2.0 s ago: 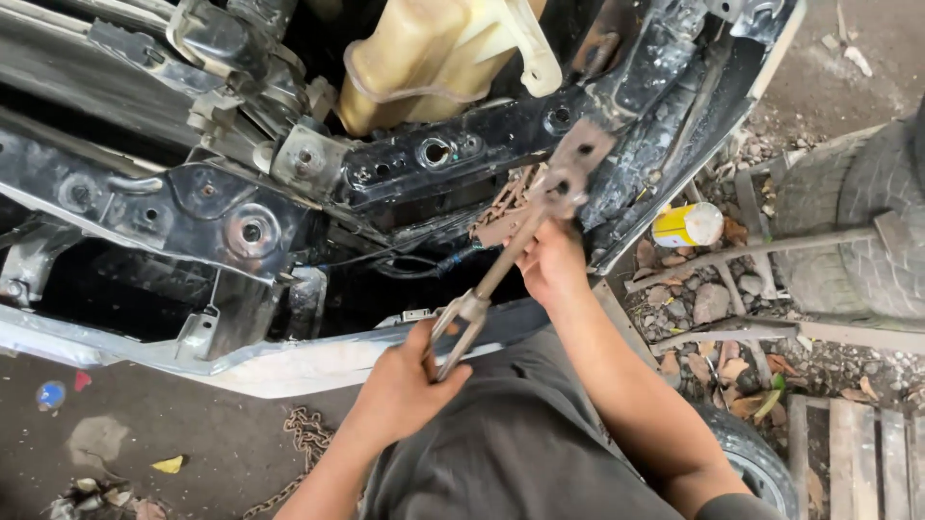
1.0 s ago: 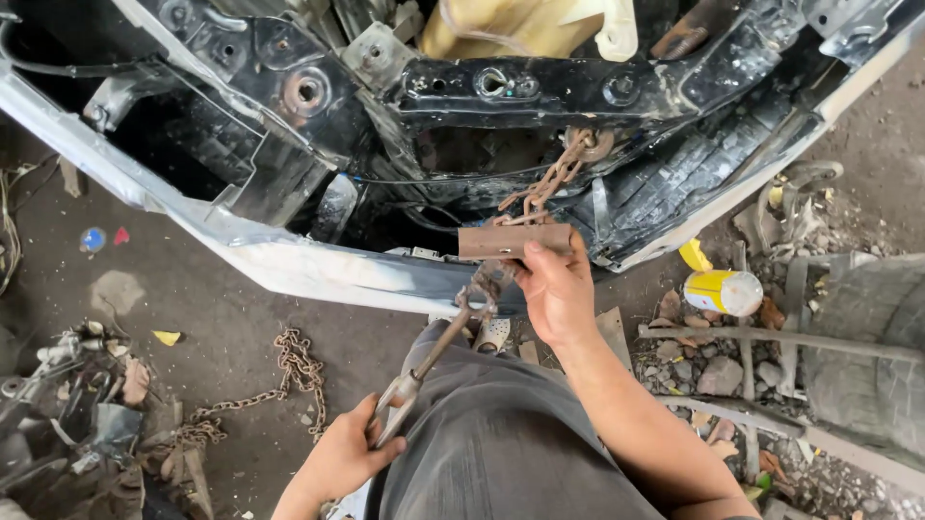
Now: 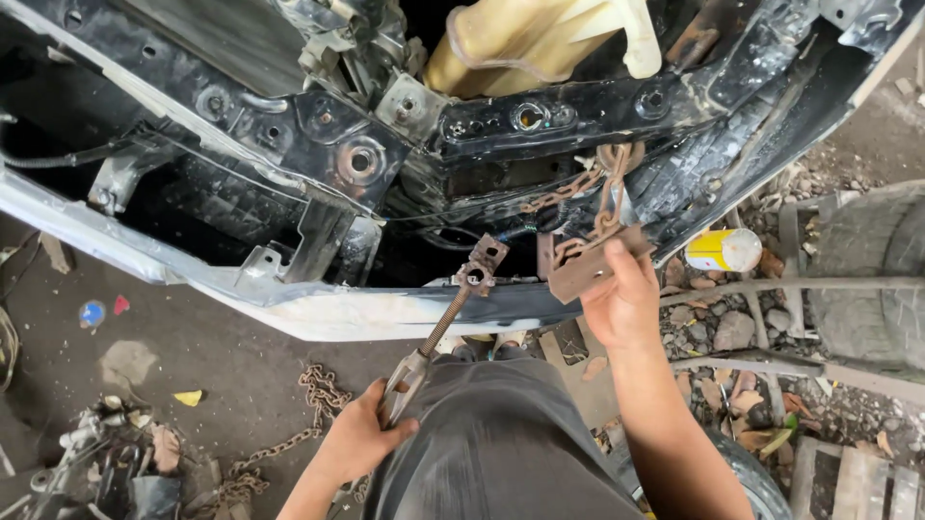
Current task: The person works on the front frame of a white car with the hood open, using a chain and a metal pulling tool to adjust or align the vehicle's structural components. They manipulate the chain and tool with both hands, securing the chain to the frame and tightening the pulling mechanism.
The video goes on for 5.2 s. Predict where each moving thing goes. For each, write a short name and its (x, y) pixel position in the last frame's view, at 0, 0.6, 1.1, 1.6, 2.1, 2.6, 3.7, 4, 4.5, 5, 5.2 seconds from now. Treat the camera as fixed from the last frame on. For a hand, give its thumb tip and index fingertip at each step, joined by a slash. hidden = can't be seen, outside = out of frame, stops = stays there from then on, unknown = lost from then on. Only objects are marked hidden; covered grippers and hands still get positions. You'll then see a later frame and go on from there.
long rusty turnbuckle: (403, 384) (458, 338) (447, 339) (458, 334) (447, 342) (425, 342) (477, 231) (493, 229) (498, 232) (496, 234) (493, 220)
rusty chain with metal brackets: (601, 231) (581, 243) (583, 248) (585, 251) (632, 243) (683, 218) (644, 245) (621, 256) (615, 254) (599, 248) (595, 245)
left hand: (414, 425)/(398, 387) (458, 382)/(436, 346) (439, 377)/(435, 343) (449, 378)/(447, 342) (444, 380)/(428, 352) (435, 382)/(419, 353) (478, 270)/(441, 251) (496, 271)/(460, 230) (497, 269)/(487, 224) (496, 264)/(489, 221) (499, 239)/(496, 196)
right hand: (613, 247)/(615, 224) (588, 267)/(577, 255) (596, 270)/(587, 245) (597, 279)/(576, 269) (669, 256)/(645, 238) (748, 225)/(684, 222) (695, 253)/(641, 233) (645, 271)/(616, 262) (632, 269)/(623, 247) (595, 280)/(604, 245) (593, 280)/(595, 247)

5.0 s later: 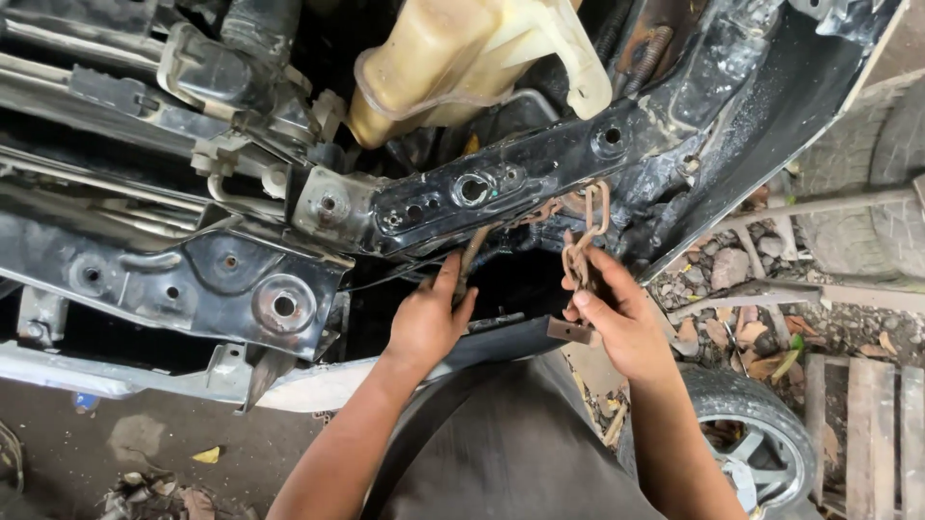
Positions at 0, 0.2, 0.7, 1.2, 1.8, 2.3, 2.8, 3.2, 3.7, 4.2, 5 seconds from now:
long rusty turnbuckle: (464, 272) (457, 258) (412, 295) (359, 339) (279, 351) (330, 482) (27, 126) (124, 77) (200, 103) stops
rusty chain with metal brackets: (578, 257) (573, 256) (570, 257) (556, 240) (552, 227) (559, 229) (584, 217) (581, 241) (577, 272) (569, 263) (565, 258)
left hand: (473, 293)/(454, 249) (470, 268)/(455, 221) (490, 243)/(488, 210) (360, 369)/(347, 324) (357, 298)/(352, 258) (349, 502)/(359, 432) (270, 125)/(338, 74) (333, 140)/(370, 75) outside (536, 253)/(529, 242) (546, 219)/(534, 194)
right hand: (581, 296)/(583, 251) (578, 297)/(573, 256) (580, 293)/(572, 253) (568, 275)/(558, 239) (559, 261)/(550, 232) (570, 269)/(560, 235) (594, 264)/(586, 229) (588, 285)/(586, 246) (594, 299)/(581, 267) (607, 242)/(599, 217) (578, 226)/(577, 224)

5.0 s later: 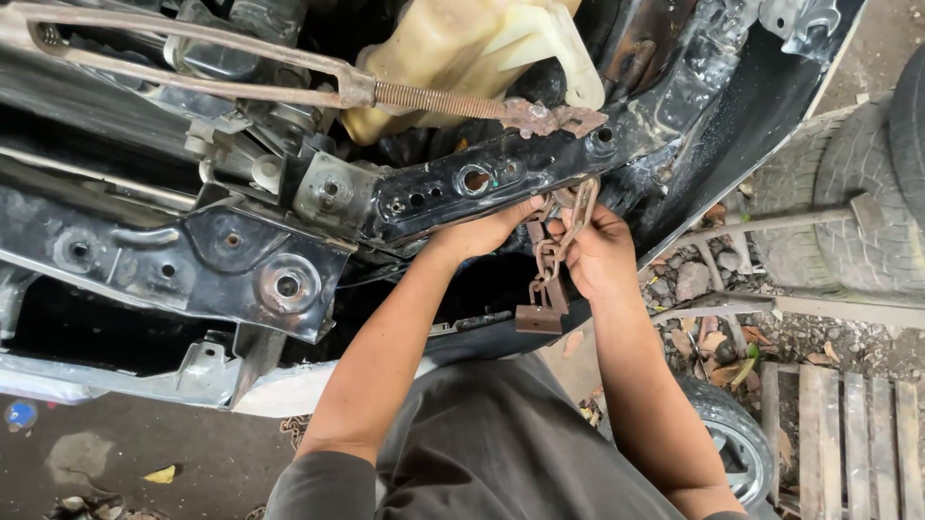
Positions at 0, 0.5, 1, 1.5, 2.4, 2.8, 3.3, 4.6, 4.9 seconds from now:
left hand: (540, 203)/(528, 181) (539, 191)/(539, 178) (540, 197)/(536, 181) (535, 189)/(532, 177) (534, 189)/(536, 175) (535, 187)/(533, 175) stops

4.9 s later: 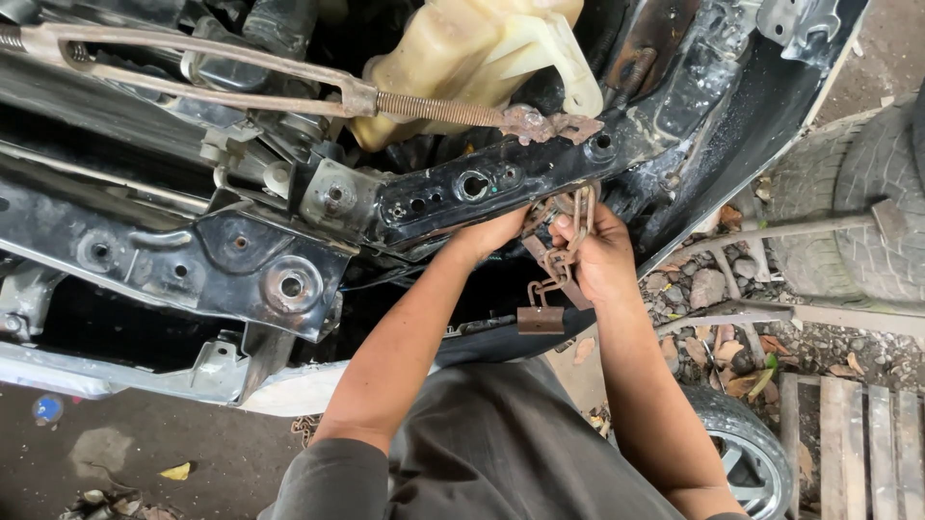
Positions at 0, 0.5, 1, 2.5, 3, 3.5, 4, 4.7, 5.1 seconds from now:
rusty chain with metal brackets: (559, 251) (560, 252) (554, 253) (546, 247) (544, 245) (545, 244) (552, 243) (565, 223) (562, 225)
left hand: (536, 190)/(530, 181) (536, 203)/(541, 210) (528, 191)/(534, 207) (524, 196)/(534, 192) (535, 192)/(546, 209) (507, 192)/(512, 198) (535, 208)/(548, 199) (549, 219)/(545, 193) (529, 213)/(538, 184)
right hand: (562, 218)/(564, 211) (561, 219)/(562, 213) (556, 221)/(558, 212) (557, 217)/(558, 214) (556, 218)/(557, 211) (559, 221)/(560, 217) (563, 219)/(563, 213) (585, 227)/(590, 224) (667, 251)/(637, 242)

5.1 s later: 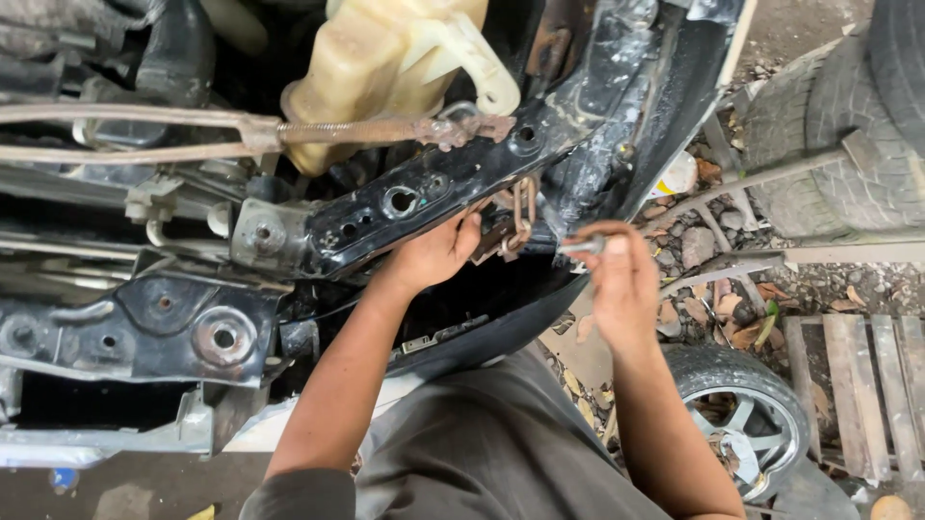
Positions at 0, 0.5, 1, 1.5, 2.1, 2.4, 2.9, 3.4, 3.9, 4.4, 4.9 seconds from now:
rusty chain with metal brackets: (513, 224) (510, 245) (565, 234) (546, 228) (547, 225) (539, 229) (564, 223) (558, 222) (523, 219) (519, 212) (513, 223)
silver bolt with washer: (582, 246) (532, 279) (593, 203) (577, 195) (580, 186) (572, 192) (597, 184) (587, 212) (552, 214) (560, 204) (558, 207)
left hand: (477, 217)/(483, 185) (462, 207)/(459, 185) (456, 218)/(456, 190) (468, 178)/(459, 156) (483, 214)/(462, 191) (476, 215)/(467, 184) (516, 213)/(500, 182) (515, 137)/(510, 108) (449, 192)/(452, 167) (496, 274)/(496, 264) (492, 254)/(480, 242)
right hand: (617, 237)/(587, 232) (553, 254)/(521, 275) (619, 190)/(572, 206) (610, 186)/(575, 191) (612, 185)/(572, 189) (610, 189)/(567, 182) (631, 177)/(580, 183) (631, 203)/(588, 204) (589, 212)/(558, 202) (600, 198)/(565, 193) (597, 202)/(566, 194)

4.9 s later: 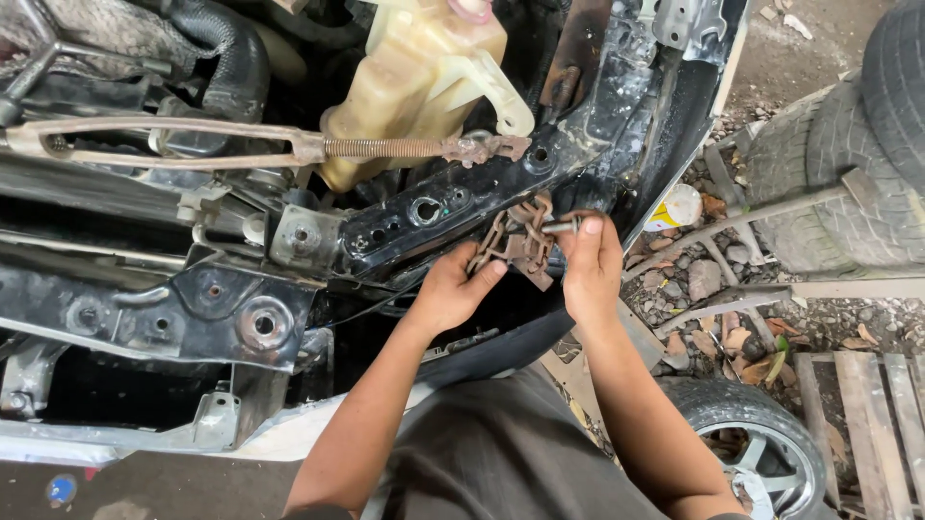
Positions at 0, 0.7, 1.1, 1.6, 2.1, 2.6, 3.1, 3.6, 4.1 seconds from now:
silver bolt with washer: (562, 225) (545, 243) (548, 234) (548, 231) (544, 238) (541, 246) (544, 250) (537, 243) (545, 241)
left hand: (501, 268)/(489, 258) (509, 250)/(501, 239) (525, 263)/(519, 255) (518, 266)/(511, 259) (511, 248)/(502, 239) (499, 221)/(492, 200) (497, 229)/(487, 243) (497, 241)/(487, 239) (502, 256)/(517, 252)
right hand: (598, 220)/(570, 214) (553, 251)/(553, 229) (555, 244)/(558, 230) (557, 238)/(560, 223) (552, 249)/(555, 234) (551, 254)/(554, 236) (550, 259)/(550, 245) (545, 250)/(549, 235) (554, 248)/(551, 236)

